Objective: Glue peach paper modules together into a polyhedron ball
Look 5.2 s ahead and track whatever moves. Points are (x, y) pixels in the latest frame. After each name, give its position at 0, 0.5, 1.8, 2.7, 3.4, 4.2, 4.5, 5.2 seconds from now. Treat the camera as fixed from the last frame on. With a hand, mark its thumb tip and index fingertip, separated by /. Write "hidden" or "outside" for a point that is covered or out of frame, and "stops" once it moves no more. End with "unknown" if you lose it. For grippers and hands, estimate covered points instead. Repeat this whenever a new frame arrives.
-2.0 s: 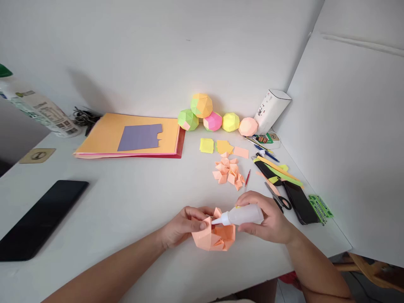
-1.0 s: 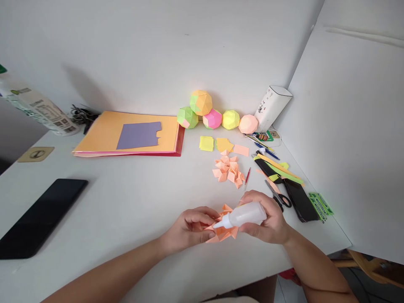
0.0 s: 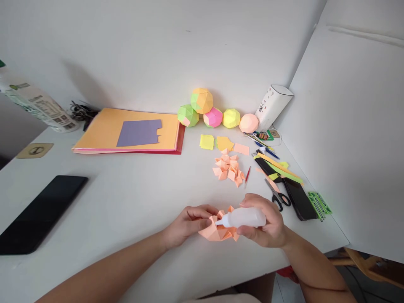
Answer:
small white glue bottle: (245, 218) (245, 215) (244, 191) (230, 194) stops
left hand: (212, 220)/(219, 225) (212, 220)/(219, 224) (210, 218)/(218, 223) (210, 219)/(216, 226) (210, 219)/(214, 225) (211, 218)/(210, 226) (211, 220)/(208, 227) (213, 223)/(209, 229)
right hand: (240, 230)/(241, 208) (241, 227)/(242, 205) (246, 195)/(252, 187) (222, 220)/(224, 220) (221, 209)/(224, 215) (219, 212)/(223, 218) (218, 213)/(222, 218) (213, 227)/(219, 228)

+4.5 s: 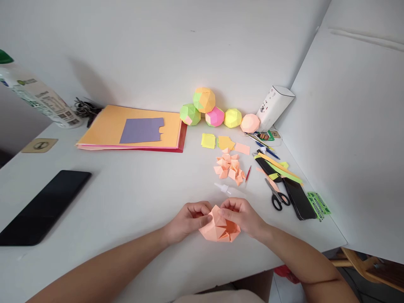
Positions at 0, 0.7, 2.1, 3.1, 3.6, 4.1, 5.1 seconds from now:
small white glue bottle: (231, 191) (231, 191) (236, 189) (239, 203) (239, 203) (241, 204) (241, 208)
left hand: (212, 216)/(209, 224) (214, 220)/(210, 226) (214, 215)/(208, 221) (215, 214)/(210, 220) (216, 214)/(209, 220) (215, 213)/(210, 219) (212, 210)/(210, 215)
right hand: (218, 210)/(222, 215) (213, 223)/(219, 225) (235, 196)/(233, 185) (239, 210)/(239, 200) (238, 211)/(237, 201) (240, 211)/(239, 201) (244, 215)/(249, 211)

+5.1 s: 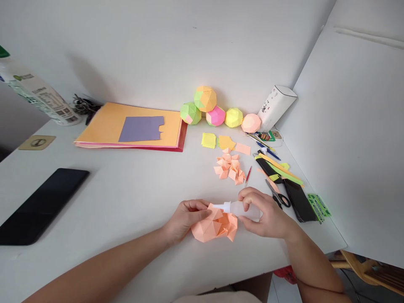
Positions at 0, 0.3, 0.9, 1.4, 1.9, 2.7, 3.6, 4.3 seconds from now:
small white glue bottle: (241, 210) (243, 197) (234, 197) stops
partly assembled peach paper ball: (215, 225) (214, 224) (215, 231) (214, 236) (213, 238) (215, 241) stops
folded peach paper module: (240, 177) (240, 177) (240, 177) (240, 179) (227, 208) (223, 219) (223, 223) (223, 223)
left hand: (212, 211)/(210, 216) (212, 211)/(210, 216) (213, 221)/(209, 226) (212, 227)/(209, 231) (212, 229)/(211, 230) (214, 233)/(210, 235) stops
right hand: (244, 217)/(249, 213) (246, 204)/(253, 204) (244, 187)/(245, 186) (243, 184)/(240, 185) (229, 207)/(223, 197) (220, 213)/(217, 215) stops

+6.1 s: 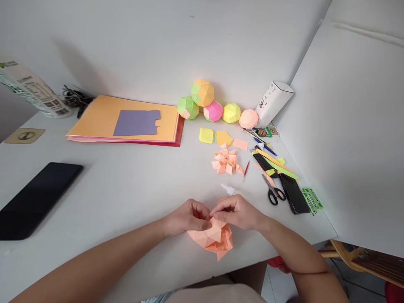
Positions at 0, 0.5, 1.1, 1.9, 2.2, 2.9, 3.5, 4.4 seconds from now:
left hand: (211, 225)/(204, 226) (210, 226)/(204, 228) (210, 227)/(204, 229) (210, 228)/(207, 229) (210, 227)/(207, 228) (209, 226)/(208, 228) (212, 221)/(215, 222) (210, 213)/(211, 218)
right hand: (215, 215)/(209, 218) (215, 217)/(209, 219) (215, 219)/(208, 221) (216, 220)/(209, 223) (216, 221)/(209, 224) (215, 222)/(209, 220) (214, 223)/(209, 219) (217, 225)/(211, 214)

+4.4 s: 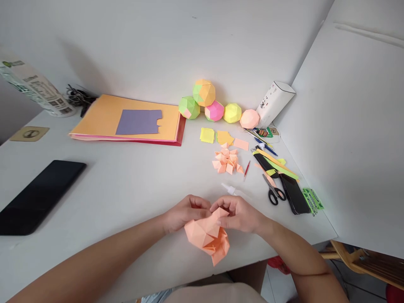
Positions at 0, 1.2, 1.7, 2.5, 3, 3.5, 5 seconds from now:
partly assembled peach paper ball: (207, 236) (211, 188) (208, 188) (209, 193) (209, 189) (207, 187) (206, 186)
left hand: (211, 212)/(212, 217) (213, 205)/(211, 210) (210, 202)/(201, 215) (213, 208)/(205, 217) (214, 207)/(209, 213) (206, 203)/(202, 211) (207, 201)/(203, 213)
right hand: (217, 224)/(212, 212) (216, 201)/(223, 202) (214, 203)/(219, 200) (214, 205)/(219, 198) (214, 205)/(215, 201) (240, 199)/(234, 190) (234, 205)/(220, 194)

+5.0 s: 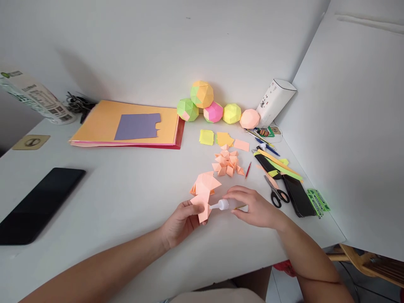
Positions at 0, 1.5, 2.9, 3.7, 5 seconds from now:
small white glue bottle: (231, 204) (232, 205) (227, 205) (225, 209) (224, 213)
right hand: (235, 209)/(219, 198) (236, 214)/(226, 204) (227, 211)/(216, 203) (226, 213)/(214, 209) (228, 215)/(215, 211)

